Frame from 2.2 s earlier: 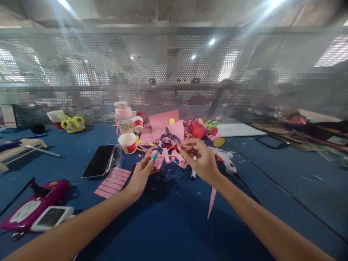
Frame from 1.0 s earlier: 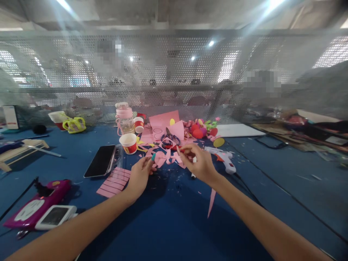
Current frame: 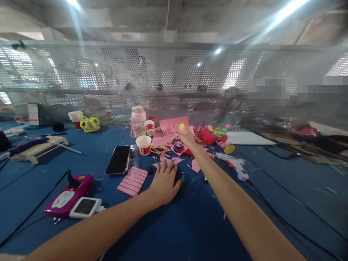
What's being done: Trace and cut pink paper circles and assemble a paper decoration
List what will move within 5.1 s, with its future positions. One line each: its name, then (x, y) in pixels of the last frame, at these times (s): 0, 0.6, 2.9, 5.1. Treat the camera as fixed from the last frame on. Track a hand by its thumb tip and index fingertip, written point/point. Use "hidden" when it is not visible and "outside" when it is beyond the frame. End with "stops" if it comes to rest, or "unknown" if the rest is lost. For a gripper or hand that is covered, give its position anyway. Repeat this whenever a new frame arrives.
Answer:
red and white paper cup: (144, 145) (142, 142) (155, 141) (155, 141)
left hand: (181, 180)/(178, 166) (182, 182)/(181, 173) (180, 184)/(186, 178) (170, 165)/(173, 160)

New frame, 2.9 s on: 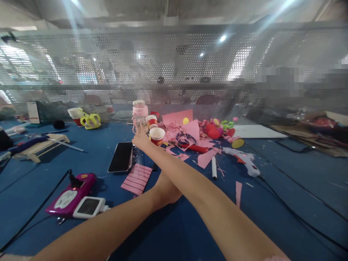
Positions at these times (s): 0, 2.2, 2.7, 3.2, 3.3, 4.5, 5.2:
folded pink paper strip: hidden hidden hidden hidden (172, 141) (192, 163) (188, 161)
left hand: (187, 182)/(193, 175) (176, 162)/(178, 157) unknown
right hand: (137, 139)/(137, 143) (143, 143)/(138, 135) (135, 139)/(136, 133) unknown

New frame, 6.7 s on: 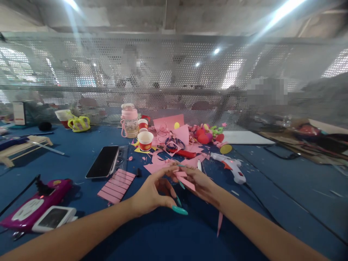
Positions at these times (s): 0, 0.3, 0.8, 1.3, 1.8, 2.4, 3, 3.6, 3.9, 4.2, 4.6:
red and white paper cup: (145, 141) (145, 141) (145, 141) (145, 141) (145, 141) (145, 141) (145, 141) (145, 141) (146, 140) (146, 139) (134, 134)
folded pink paper strip: (184, 179) (179, 180) (179, 178) (162, 162) (141, 156) hidden hidden hidden hidden hidden hidden
left hand: (181, 208)/(179, 169) (173, 183)/(170, 161) (176, 183)/(173, 173) (162, 171)/(158, 161) (143, 160)/(139, 152) (149, 166)/(154, 157) (169, 190)/(168, 169) (158, 167)/(155, 148) (148, 143)/(138, 122) (153, 141)/(144, 123) (139, 130)/(130, 120)
right hand: (177, 166)/(177, 166) (177, 168)/(175, 171) (178, 175)/(177, 175) (190, 157)/(174, 171) (168, 190)/(169, 193) (175, 184)/(171, 187) (183, 167)/(184, 152) (223, 163)/(236, 156) (234, 165)/(245, 158) (223, 158)/(241, 152) (201, 170)/(211, 169)

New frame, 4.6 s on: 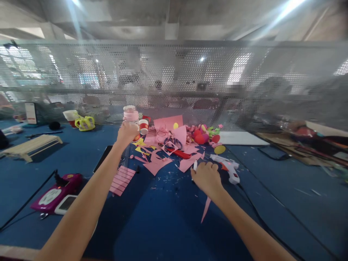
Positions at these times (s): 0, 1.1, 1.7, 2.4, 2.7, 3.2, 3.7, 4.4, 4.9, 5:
white marker pen: (195, 167) (202, 164) (189, 153) (168, 171) (170, 171) (169, 171) (168, 172) (183, 167) (167, 174) (166, 176)
black marker cap: (138, 169) (138, 169) (145, 167) (155, 163) (157, 165) (160, 167) (159, 168) (160, 170) (161, 171) (161, 174)
left hand: (139, 132)/(132, 122) (137, 134)/(125, 122) (139, 171)/(143, 162) (156, 157)/(153, 163) (157, 159)/(153, 165) (160, 163)/(157, 167) (163, 169)/(161, 172) (152, 161)/(154, 164) (158, 168)/(158, 174) (159, 170)/(158, 178)
right hand: (193, 168)/(203, 168) (202, 165)/(204, 170) (188, 159)/(189, 162) (171, 174)/(174, 178) (173, 174)/(175, 178) (172, 174)/(174, 178) (170, 173)/(173, 188) (180, 160)/(182, 174) (169, 175)/(174, 184) (170, 177)/(173, 185)

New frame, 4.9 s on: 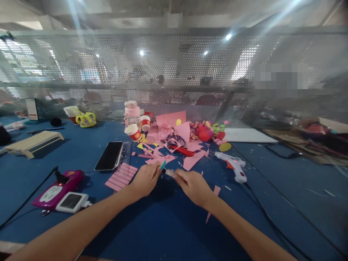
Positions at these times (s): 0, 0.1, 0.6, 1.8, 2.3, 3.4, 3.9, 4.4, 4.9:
white marker pen: (170, 173) (170, 175) (171, 176) (202, 156) hidden hidden (210, 169) stops
black marker cap: (164, 170) (163, 173) (165, 174) hidden hidden hidden (209, 159) stops
red utility knife: (185, 152) (185, 152) (185, 152) (185, 152) (185, 152) (187, 150) (188, 130) (187, 134) (187, 142)
left hand: (160, 166)/(161, 173) (162, 168)/(160, 177) (165, 169)/(162, 179) (161, 169)/(163, 176) (170, 187)/(175, 176) (157, 166)/(153, 154) (156, 167)/(154, 155) stops
right hand: (173, 174)/(177, 183) (173, 176)/(177, 184) (174, 177)/(176, 183) (203, 158)/(203, 164) (201, 159)/(210, 157) (180, 148)/(182, 141) (187, 134)/(189, 128) (185, 137)/(191, 130) (149, 148)/(149, 139)

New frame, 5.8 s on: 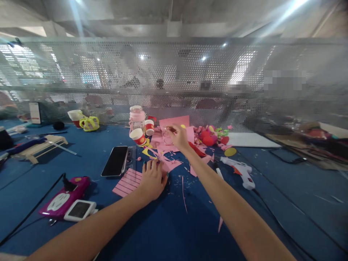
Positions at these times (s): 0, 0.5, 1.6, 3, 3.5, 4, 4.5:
thin pale stick: (166, 130) (178, 109) (175, 175) (159, 174) (157, 171) (162, 181) (173, 171)
left hand: (165, 173)/(163, 162) (166, 173)/(164, 163) (179, 180)/(175, 182) (161, 159)/(157, 159) (158, 156)/(153, 156) (169, 169)/(165, 169) (175, 176)/(172, 176)
right hand: (168, 129)/(165, 127) (180, 110)/(179, 105) (177, 165)/(175, 166) (190, 162)/(194, 157) (207, 153)/(201, 149) (172, 183)/(168, 165) (174, 183)/(169, 167)

